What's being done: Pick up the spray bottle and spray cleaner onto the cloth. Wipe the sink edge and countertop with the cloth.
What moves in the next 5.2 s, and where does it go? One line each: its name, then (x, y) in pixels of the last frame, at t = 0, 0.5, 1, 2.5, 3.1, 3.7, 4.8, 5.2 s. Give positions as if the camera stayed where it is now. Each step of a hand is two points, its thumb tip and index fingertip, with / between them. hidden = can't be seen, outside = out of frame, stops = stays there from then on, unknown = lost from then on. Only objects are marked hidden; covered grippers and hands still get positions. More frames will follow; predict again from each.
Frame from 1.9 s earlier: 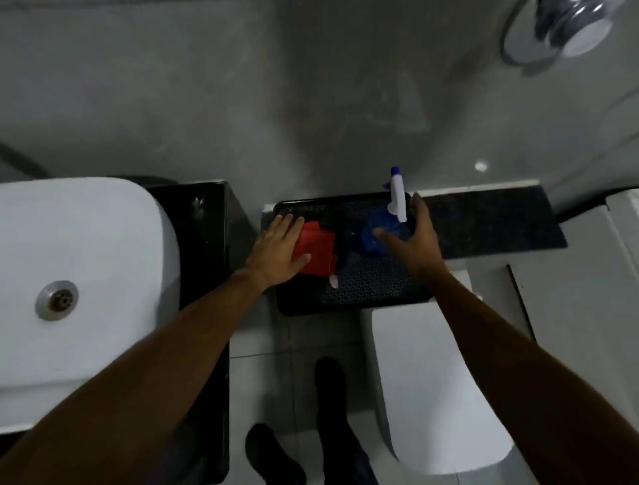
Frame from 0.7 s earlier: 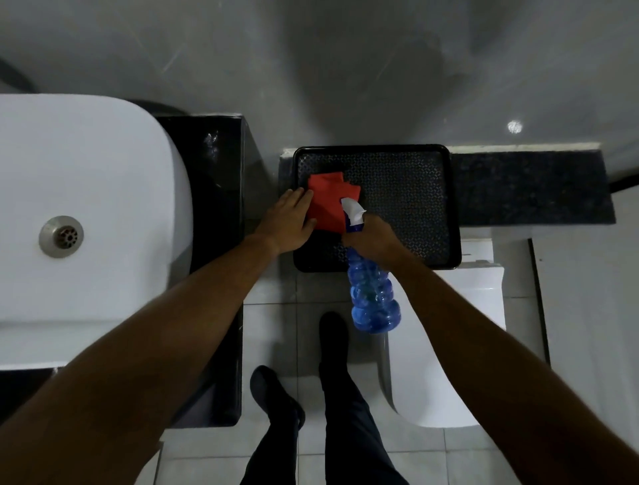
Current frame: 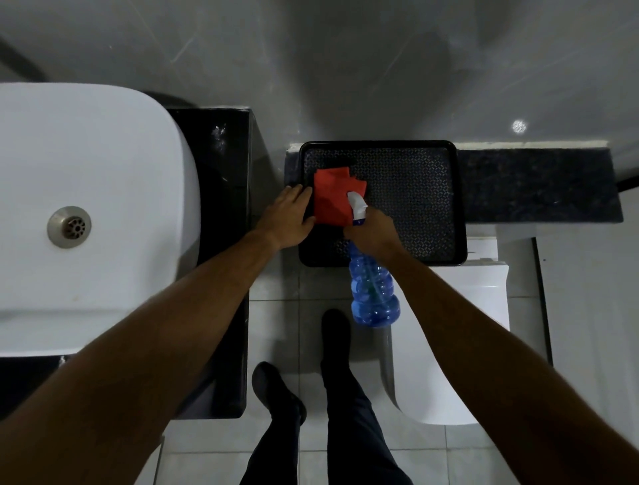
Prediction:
blue spray bottle: (370, 275) (365, 299) (384, 288) (430, 170) stops
red cloth: (336, 196) (336, 196) (336, 196) (318, 146) (229, 128) (242, 128) (229, 368) (235, 288)
left hand: (313, 217)/(306, 185) (316, 217)/(309, 186) (321, 210)/(314, 186) (286, 147)/(287, 144) (147, 110)/(122, 72) (156, 117)/(125, 74) (162, 285)/(145, 228) (194, 236)/(167, 187)
right hand: (349, 231)/(355, 222) (337, 258)/(345, 246) (359, 244)/(367, 235) (324, 133)/(316, 128) (221, 159)/(197, 137) (230, 146)/(216, 123) (205, 424)/(195, 390) (211, 312)/(245, 268)

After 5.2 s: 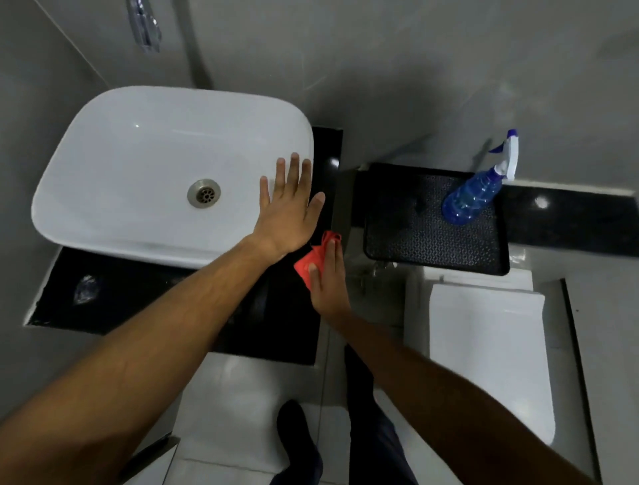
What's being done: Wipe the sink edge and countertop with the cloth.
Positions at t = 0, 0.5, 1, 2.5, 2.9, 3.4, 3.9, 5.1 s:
red cloth: (316, 260) (337, 145) (335, 188) (255, 292) (175, 285) (76, 272) (70, 260) (241, 313)
left hand: (320, 195)/(305, 161) (321, 147)/(304, 120) (302, 189)/(290, 156) (284, 309)/(281, 280) (198, 298)/(205, 272) (92, 272)/(98, 250) (86, 263)/(92, 245) (263, 336)/(261, 305)
right hand: (313, 260)/(331, 241) (322, 155)/(323, 131) (304, 209)/(296, 185) (247, 197)/(253, 185) (183, 220)/(202, 199) (142, 240)/(163, 205) (148, 230)/(165, 201) (265, 212)/(255, 184)

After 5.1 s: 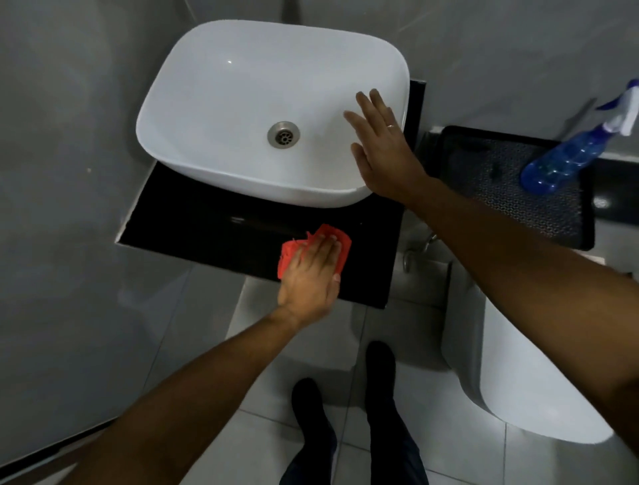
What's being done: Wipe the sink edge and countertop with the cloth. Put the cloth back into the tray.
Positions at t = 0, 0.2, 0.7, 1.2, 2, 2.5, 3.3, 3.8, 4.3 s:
red cloth: (315, 253) (359, 262) (342, 238) (159, 192) (155, 235) (232, 256) (378, 301) (364, 288) (397, 184)
left hand: (335, 278)/(333, 249) (380, 288)/(376, 258) (359, 262)/(365, 234) (174, 203)/(176, 187) (156, 260)/(168, 206) (241, 289)/(252, 243) (372, 318)/(384, 260) (360, 165)/(358, 125) (360, 163)/(360, 124)
right hand: (360, 144)/(352, 115) (356, 145)/(350, 116) (303, 146)/(312, 121) (233, 151)/(244, 126) (230, 145)/(242, 126) (308, 136)/(317, 110) (390, 288)/(396, 267) (350, 312)/(360, 277) (401, 175)/(405, 165)

